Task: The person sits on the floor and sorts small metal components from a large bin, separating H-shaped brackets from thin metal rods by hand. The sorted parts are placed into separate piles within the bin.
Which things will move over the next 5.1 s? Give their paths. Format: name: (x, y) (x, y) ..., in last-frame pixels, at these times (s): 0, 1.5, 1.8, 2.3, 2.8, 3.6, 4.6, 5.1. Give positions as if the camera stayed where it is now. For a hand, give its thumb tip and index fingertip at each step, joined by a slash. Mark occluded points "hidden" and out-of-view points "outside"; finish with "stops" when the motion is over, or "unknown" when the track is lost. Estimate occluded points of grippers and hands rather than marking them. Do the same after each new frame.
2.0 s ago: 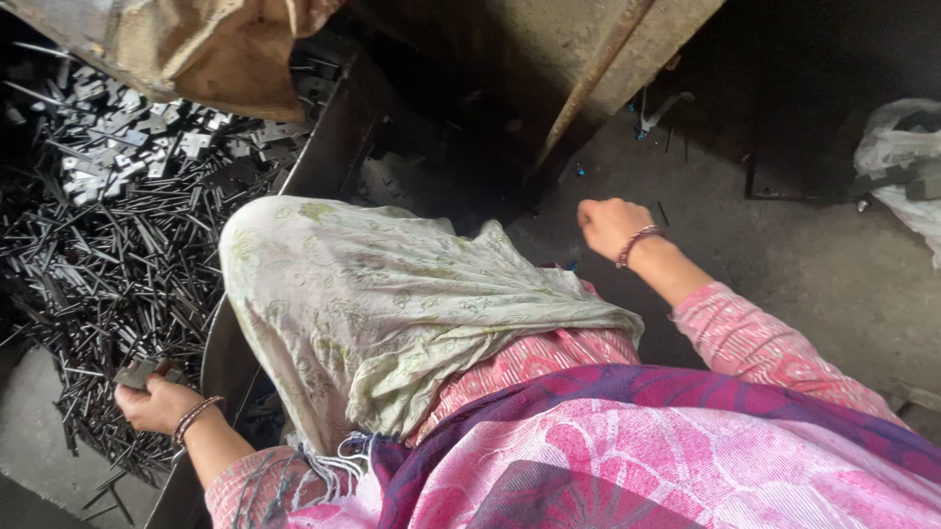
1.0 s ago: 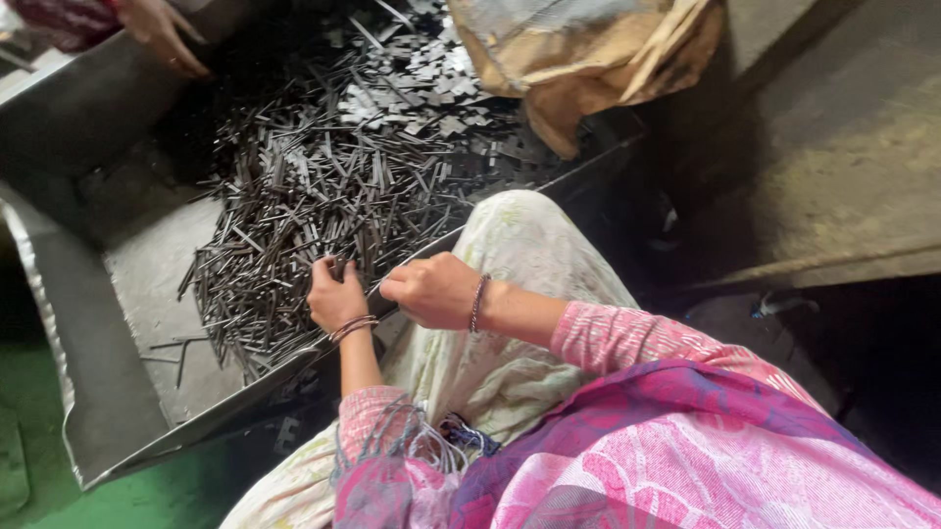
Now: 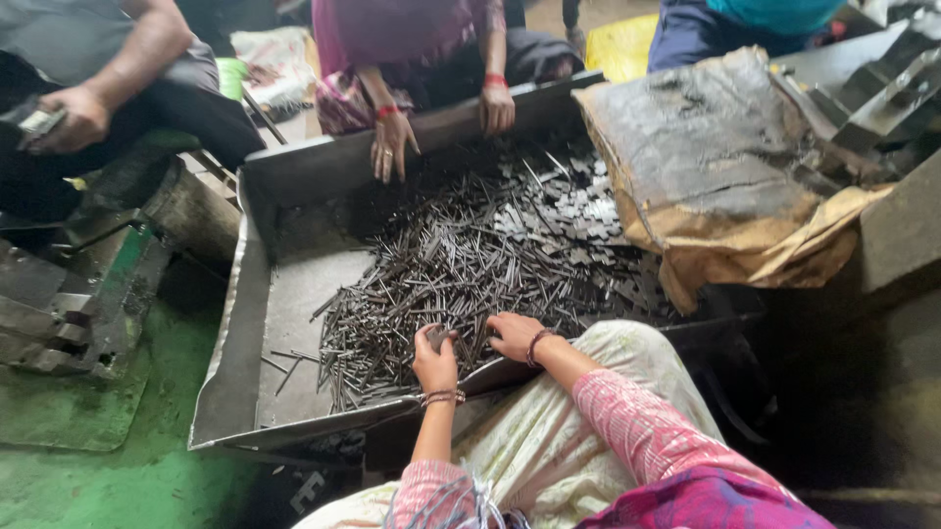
grey notched metal bracket: (438, 338) (449, 373) (432, 371) (350, 375) (406, 369) (367, 376) (385, 377) (414, 371)
thin metal rod: hidden (456, 369) (440, 365) (349, 359) (410, 357) (366, 361) (383, 367) hidden
left hand: (446, 336)/(437, 324) (441, 366)/(443, 346) (430, 358)/(422, 348) (343, 359)/(334, 355) (406, 357)/(394, 347) (368, 363)/(355, 357) (372, 369)/(363, 365) (390, 366)/(392, 343)
right hand: (491, 339)/(491, 328) (467, 379)/(467, 368) (476, 368)/(477, 358) (484, 357)/(500, 355) (495, 348)/(500, 345) (491, 344)/(498, 345) (489, 352)/(490, 349) (487, 354)/(489, 351)

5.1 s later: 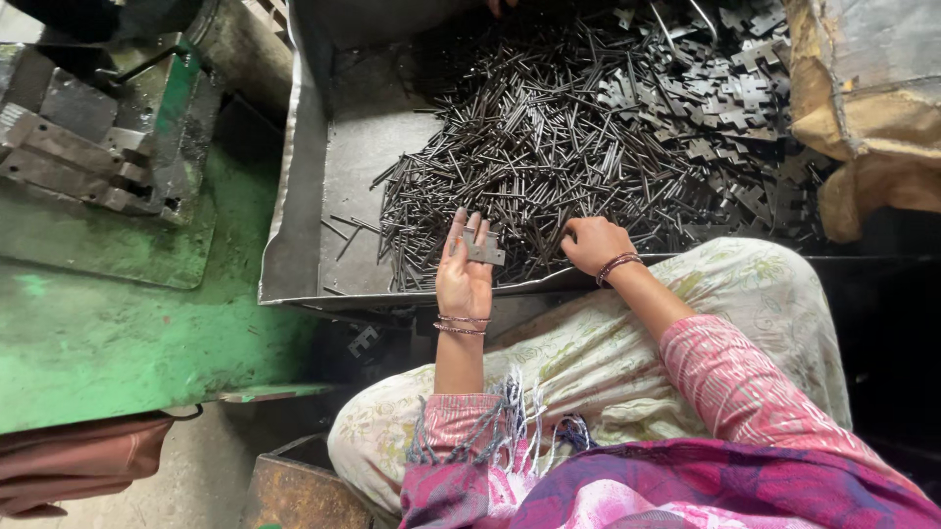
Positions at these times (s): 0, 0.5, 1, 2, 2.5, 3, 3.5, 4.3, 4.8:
grey notched metal bracket: (482, 248) (433, 256) (431, 261) (434, 255) (436, 256) (438, 258) hidden hidden hidden
left hand: (456, 239)/(460, 213) (398, 249)/(403, 228) (400, 251)/(405, 232) (402, 246)/(408, 227) (404, 247)/(409, 228) (406, 248)/(411, 230) (416, 240)/(421, 223) (415, 229)/(422, 212) (426, 246)/(428, 228)
right hand: (567, 238)/(568, 234) (561, 257)/(548, 239) (555, 238)/(555, 231) (584, 207)/(571, 202) (580, 219)/(569, 212) (579, 214)/(567, 207) (563, 215)/(559, 209) (568, 193)/(564, 178) (554, 202)/(547, 176)

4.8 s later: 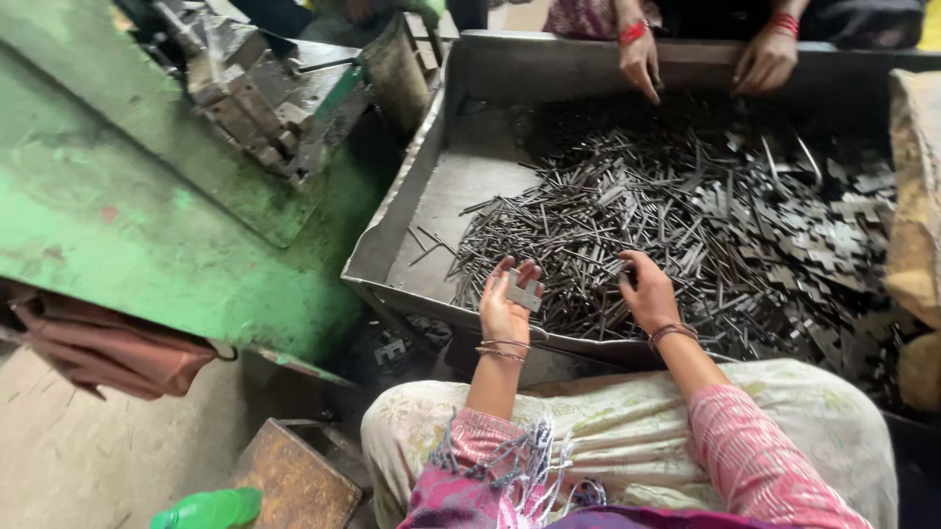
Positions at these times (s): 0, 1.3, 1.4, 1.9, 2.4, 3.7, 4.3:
left hand: (502, 273)/(509, 259) (610, 349)/(615, 340) (613, 351)/(617, 340) (594, 350)/(595, 349) (576, 359)/(572, 346) (542, 273)/(546, 257) (567, 243)/(573, 238)
right hand: (622, 278)/(623, 254) (611, 265)/(617, 259) (612, 264)/(619, 257) (604, 273)/(614, 261) (626, 269)/(627, 258) (604, 299)/(605, 291) (624, 286)/(628, 283)

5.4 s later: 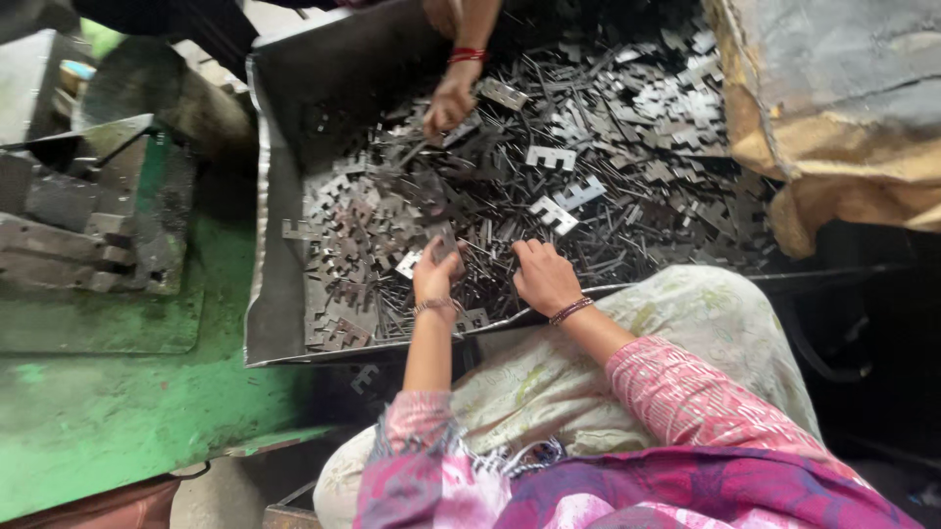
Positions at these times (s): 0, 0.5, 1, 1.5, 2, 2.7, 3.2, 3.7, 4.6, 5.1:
brownish notched metal bracket: (443, 242) (435, 276) (448, 273) (476, 270) (479, 269) (475, 275) (473, 276) (467, 270) (520, 230) hidden
dark notched metal bracket: hidden hidden hidden hidden hidden (537, 255) (530, 232) (474, 262) (526, 229) hidden
left hand: (454, 254)/(441, 233) (450, 277)/(433, 262) (454, 267)/(433, 263) (472, 268)/(458, 271) (481, 275)/(476, 257) (472, 279)/(469, 258) (459, 276)/(466, 260) (465, 274)/(471, 257) (521, 244)/(534, 223) (531, 236)/(532, 218)
right hand: (515, 267)/(512, 252) (497, 249)/(497, 246) (519, 254)/(522, 253) (492, 282)/(502, 279) (491, 278)/(503, 274) (561, 256)/(545, 245) (529, 256)/(539, 238) (481, 292)/(479, 270) (537, 256)/(531, 224) (855, 35)/(853, 29)

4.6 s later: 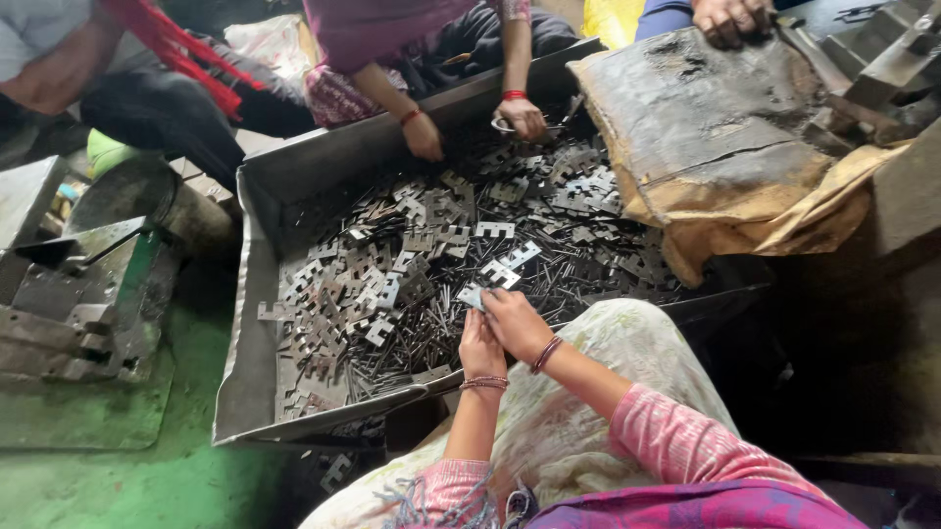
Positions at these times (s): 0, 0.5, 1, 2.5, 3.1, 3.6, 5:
left hand: (476, 309)/(484, 293) (484, 307)/(484, 295) (380, 324)/(377, 312) (431, 333)/(429, 331) (439, 343)/(439, 337) (439, 345)/(442, 337) (435, 336)/(443, 326)
right hand: (488, 314)/(481, 289) (671, 158)/(669, 155) (665, 181)/(665, 171) (470, 333)/(463, 315) (455, 345)/(443, 336) (455, 343)/(432, 326) (518, 260)/(512, 256)

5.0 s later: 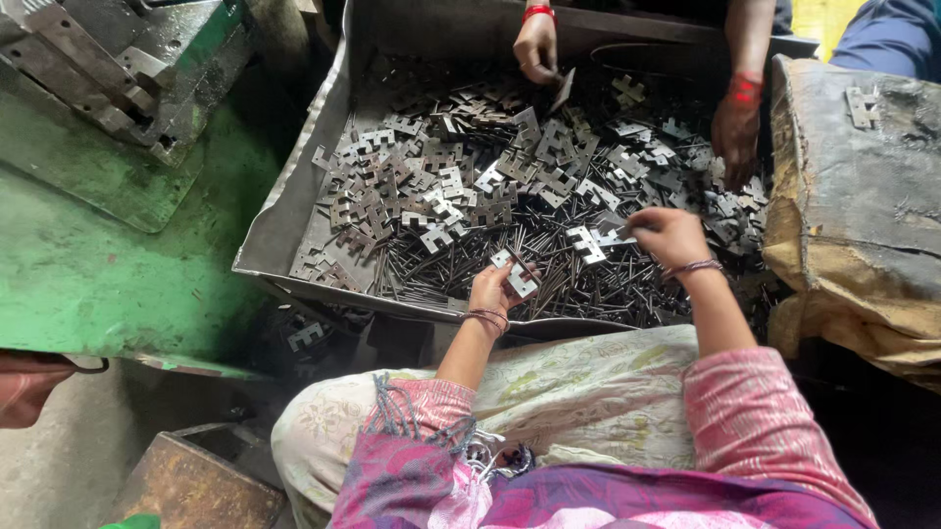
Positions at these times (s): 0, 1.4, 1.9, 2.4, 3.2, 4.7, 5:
shiny notched metal bracket: (513, 273) (525, 262) (713, 199) outside hidden hidden hidden
dark notched metal bracket: (612, 226) (530, 265) (717, 197) outside hidden hidden hidden
silver notched metal bracket: (585, 244) (585, 244) hidden hidden hidden (519, 288) (527, 288)
left hand: (507, 264)/(518, 258) (525, 263)/(534, 263) (671, 205)/(678, 207) (603, 249)/(594, 236) (626, 276)/(645, 282) (516, 273)/(515, 266) (506, 268)/(513, 262)
right hand: (637, 234)/(630, 226) (535, 287)/(539, 252) (733, 208)/(728, 187) (919, 236)/(933, 226) (716, 301)/(721, 284) (631, 257)/(628, 240) (549, 272)/(545, 252)

